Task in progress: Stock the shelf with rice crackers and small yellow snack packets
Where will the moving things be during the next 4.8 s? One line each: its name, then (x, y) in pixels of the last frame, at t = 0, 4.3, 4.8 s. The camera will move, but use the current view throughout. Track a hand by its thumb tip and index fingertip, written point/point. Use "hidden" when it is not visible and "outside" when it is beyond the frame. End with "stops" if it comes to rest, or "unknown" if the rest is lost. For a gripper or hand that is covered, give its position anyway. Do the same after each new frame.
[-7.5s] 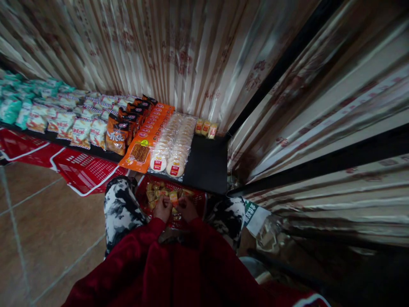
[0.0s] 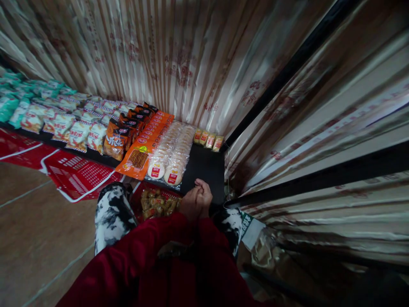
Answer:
right hand: (199, 189)/(196, 182) (163, 213)/(158, 209) (168, 212)/(163, 207)

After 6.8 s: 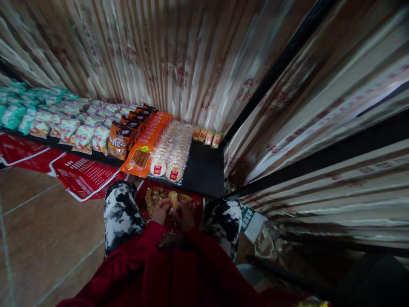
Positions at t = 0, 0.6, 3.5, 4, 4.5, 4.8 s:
small yellow snack packet: (174, 200) (187, 193) hidden hidden hidden hidden
right hand: (172, 209)/(172, 206) (185, 201)/(186, 196) unknown

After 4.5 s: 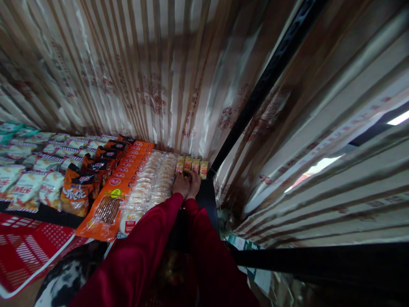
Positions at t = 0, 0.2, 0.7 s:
right hand: (190, 179)/(189, 171) (199, 180)/(200, 171) (199, 181)/(201, 172)

